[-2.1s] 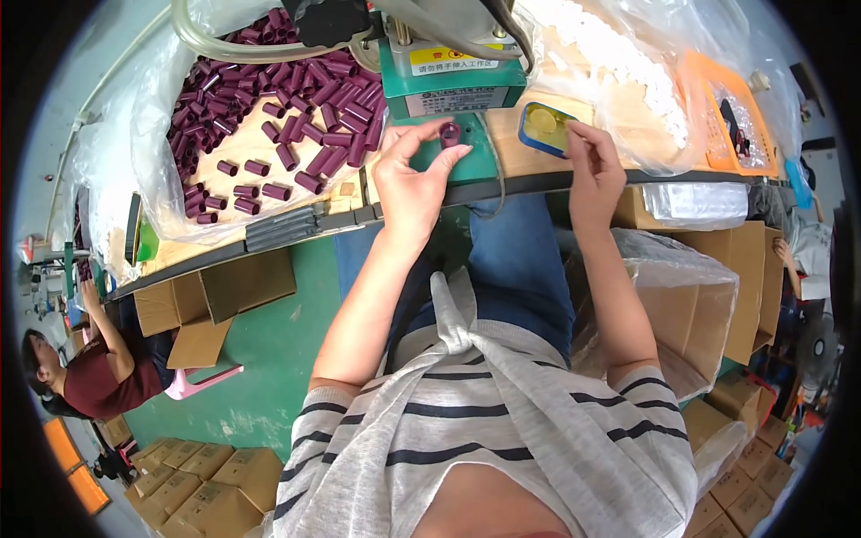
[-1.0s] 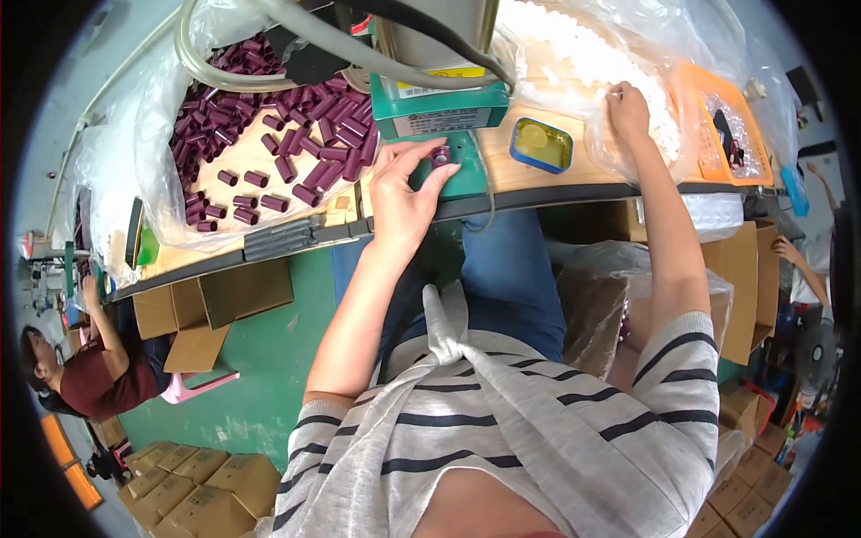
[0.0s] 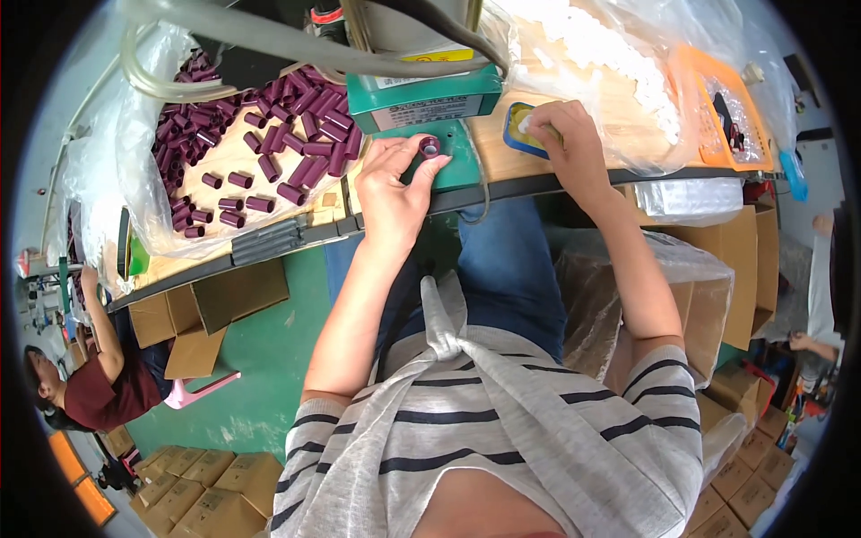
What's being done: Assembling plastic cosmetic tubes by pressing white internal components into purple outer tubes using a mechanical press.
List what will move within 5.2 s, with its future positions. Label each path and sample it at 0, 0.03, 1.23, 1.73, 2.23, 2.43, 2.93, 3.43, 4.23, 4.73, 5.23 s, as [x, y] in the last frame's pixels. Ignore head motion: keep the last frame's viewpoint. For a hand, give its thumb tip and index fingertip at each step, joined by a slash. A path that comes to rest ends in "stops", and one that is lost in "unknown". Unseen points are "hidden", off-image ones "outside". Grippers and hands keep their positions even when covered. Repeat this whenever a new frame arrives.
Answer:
white plastic insert: [526, 125] [525, 125] [512, 138] [498, 147] [440, 140] [448, 136] [432, 146] [432, 143] stops
left hand: [442, 163]/[428, 141] [443, 163]/[428, 140] [424, 166]/[414, 145] [428, 163]/[417, 142] [444, 164]/[429, 140] [446, 163]/[430, 139] [444, 163]/[425, 140] [439, 162]/[427, 137] [309, 171]/[306, 163] [309, 173]/[306, 165] [301, 180]/[296, 171]
right hand: [538, 126]/[539, 121] [537, 128]/[537, 124] [519, 147]/[526, 146] [511, 156]/[514, 153] [457, 146]/[460, 140] [462, 141]/[464, 136] [449, 154]/[444, 146] [444, 162]/[431, 147] [695, 207]/[699, 198] [462, 309]/[453, 303] [470, 225]/[476, 198]

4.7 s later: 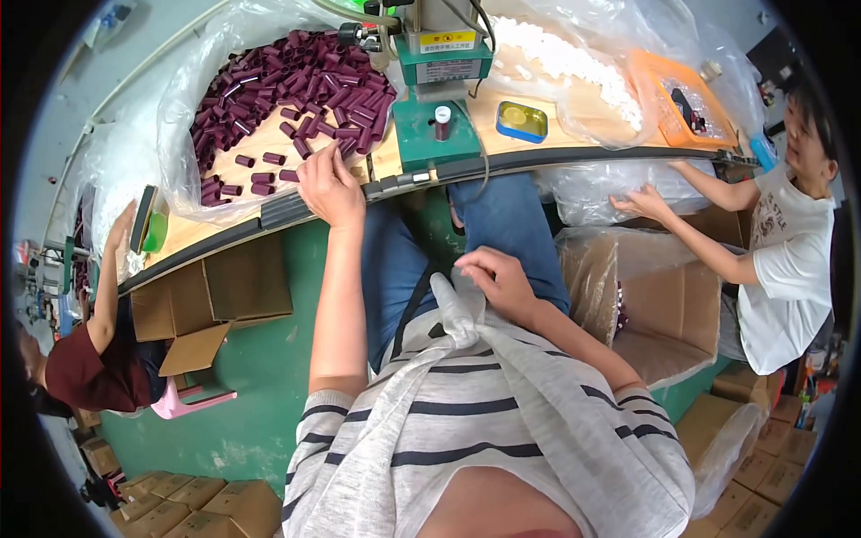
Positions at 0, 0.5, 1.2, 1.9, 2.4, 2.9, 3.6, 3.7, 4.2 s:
left hand: [338, 150]/[336, 143] [333, 151]/[329, 144] [547, 284]/[624, 405] [498, 270]/[536, 280] [287, 183]/[289, 164] stops
right hand: [470, 268]/[462, 263] [474, 186]/[477, 165] [429, 135]/[443, 134] [432, 133]/[443, 129] [415, 138]/[436, 140] [419, 144]/[433, 140] [422, 138]/[437, 135] stops

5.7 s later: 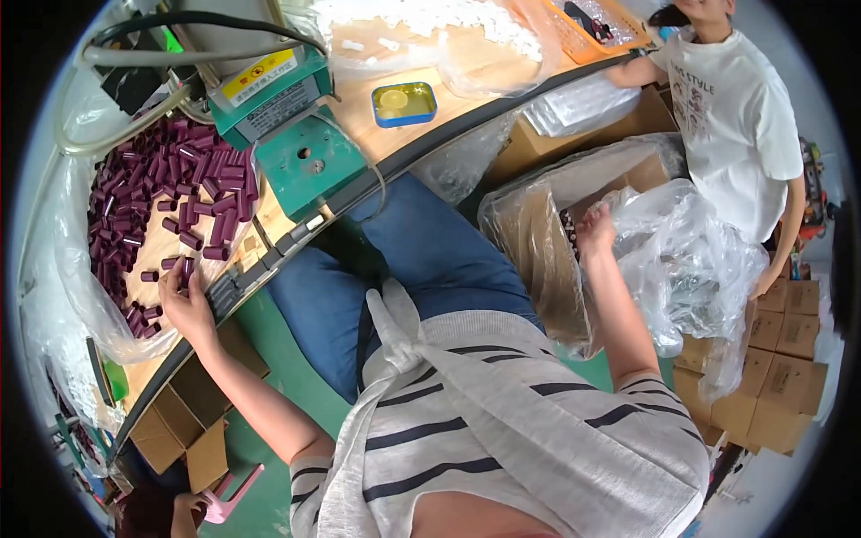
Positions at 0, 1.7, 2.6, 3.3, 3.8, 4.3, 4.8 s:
purple outer tube: [186, 270] hidden hidden hidden hidden hidden [171, 300]
left hand: [191, 276]/[179, 260] [178, 327]/[168, 338] [172, 337]/[161, 338] [175, 331]/[158, 341] [200, 352]/[185, 361] [181, 322]/[174, 324] [183, 291]/[168, 290]
right hand: [599, 192]/[587, 193] [488, 290]/[486, 288] [489, 220]/[470, 207] [460, 224]/[437, 197] [508, 222]/[485, 208] [407, 192]/[413, 170] [394, 46]/[397, 44]

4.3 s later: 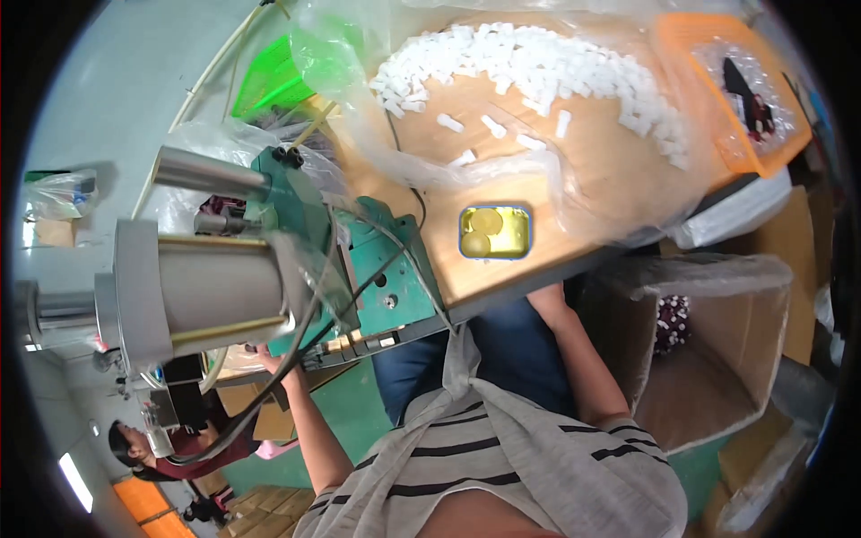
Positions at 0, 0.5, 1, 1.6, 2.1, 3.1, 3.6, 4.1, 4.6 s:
purple outer tube: hidden [276, 321] [339, 308] [365, 294] [375, 304] [366, 299] [387, 279] [397, 281] [400, 286]
white plastic insert: [531, 141] hidden hidden [415, 272] [414, 273] [405, 277] [402, 280] stops
left hand: [284, 330]/[278, 327] [287, 318]/[274, 312] [352, 317]/[333, 305] [377, 304]/[360, 290] [384, 310]/[366, 297] [383, 307]/[361, 290] [398, 294]/[382, 277] [405, 295]/[392, 277] [407, 295]/[395, 277]
right hand: [519, 271]/[533, 246] [513, 131]/[520, 123] [472, 174]/[473, 159] [415, 285]/[409, 274] [417, 288]/[415, 274] [414, 287]/[417, 280] [438, 296]/[431, 276] [412, 301]/[400, 271] [405, 299]/[392, 280]

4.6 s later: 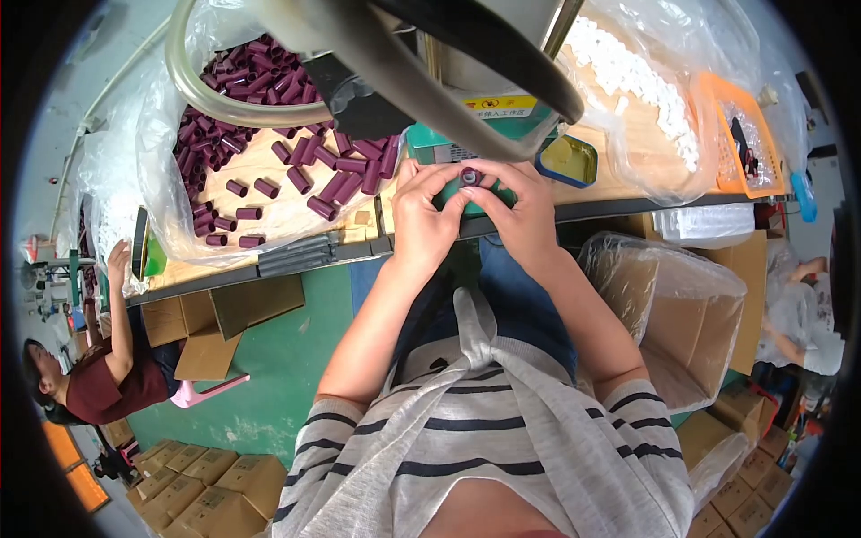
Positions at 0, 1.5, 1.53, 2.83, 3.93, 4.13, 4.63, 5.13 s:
purple outer tube: [470, 178] [438, 186] [439, 183] [469, 174] [469, 185] stops
white plastic insert: hidden hidden hidden [564, 150] [471, 175] stops
left hand: [465, 192]/[464, 168] [463, 191]/[456, 162] [462, 191]/[456, 164] [481, 189]/[475, 165] [413, 188]/[397, 159] [315, 194]/[319, 177] [324, 181]/[328, 170] [328, 182]/[330, 171]
right hand: [473, 191]/[469, 165] [649, 126]/[649, 114] [647, 124]/[646, 114] [573, 157]/[566, 140] [486, 188]/[474, 158] [542, 189]/[540, 159] [562, 262]/[556, 246] [545, 261]/[540, 249]

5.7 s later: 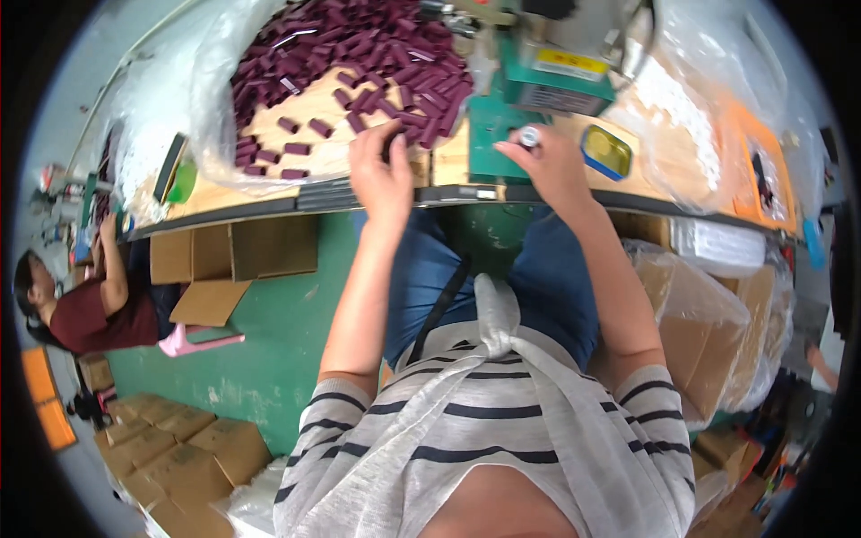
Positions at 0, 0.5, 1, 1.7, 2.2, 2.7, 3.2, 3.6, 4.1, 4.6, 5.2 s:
purple outer tube: [526, 145] [529, 147] [516, 143] [521, 145] [515, 149] [520, 144] [503, 143] [505, 148] hidden hidden hidden
white plastic insert: [529, 136] [532, 136] [523, 136] [527, 135] [521, 140] [527, 135] [508, 135] [510, 139] [619, 188] hidden hidden
purple outer tube: [296, 148] [298, 148] [309, 141] [438, 136] [431, 135] [435, 138] [426, 135] [425, 137] [416, 135] [429, 136] [437, 139]
left hand: [398, 139]/[396, 127] [298, 150]/[297, 132] [315, 151]/[309, 135] [444, 150]/[440, 125] [432, 152]/[427, 129] [440, 153]/[436, 129] [423, 147]/[421, 125] [429, 150]/[426, 129] [416, 148]/[415, 129] [431, 150]/[424, 127] [441, 155]/[434, 132]
right hand: [501, 149]/[516, 144] [506, 148]/[519, 149] [495, 147]/[512, 151] [505, 154]/[515, 149] [501, 154]/[515, 151] [502, 152]/[515, 151] [486, 152]/[506, 147] [489, 155]/[506, 151] [594, 188]/[594, 189] [680, 172]/[679, 164] [634, 111]/[632, 112]

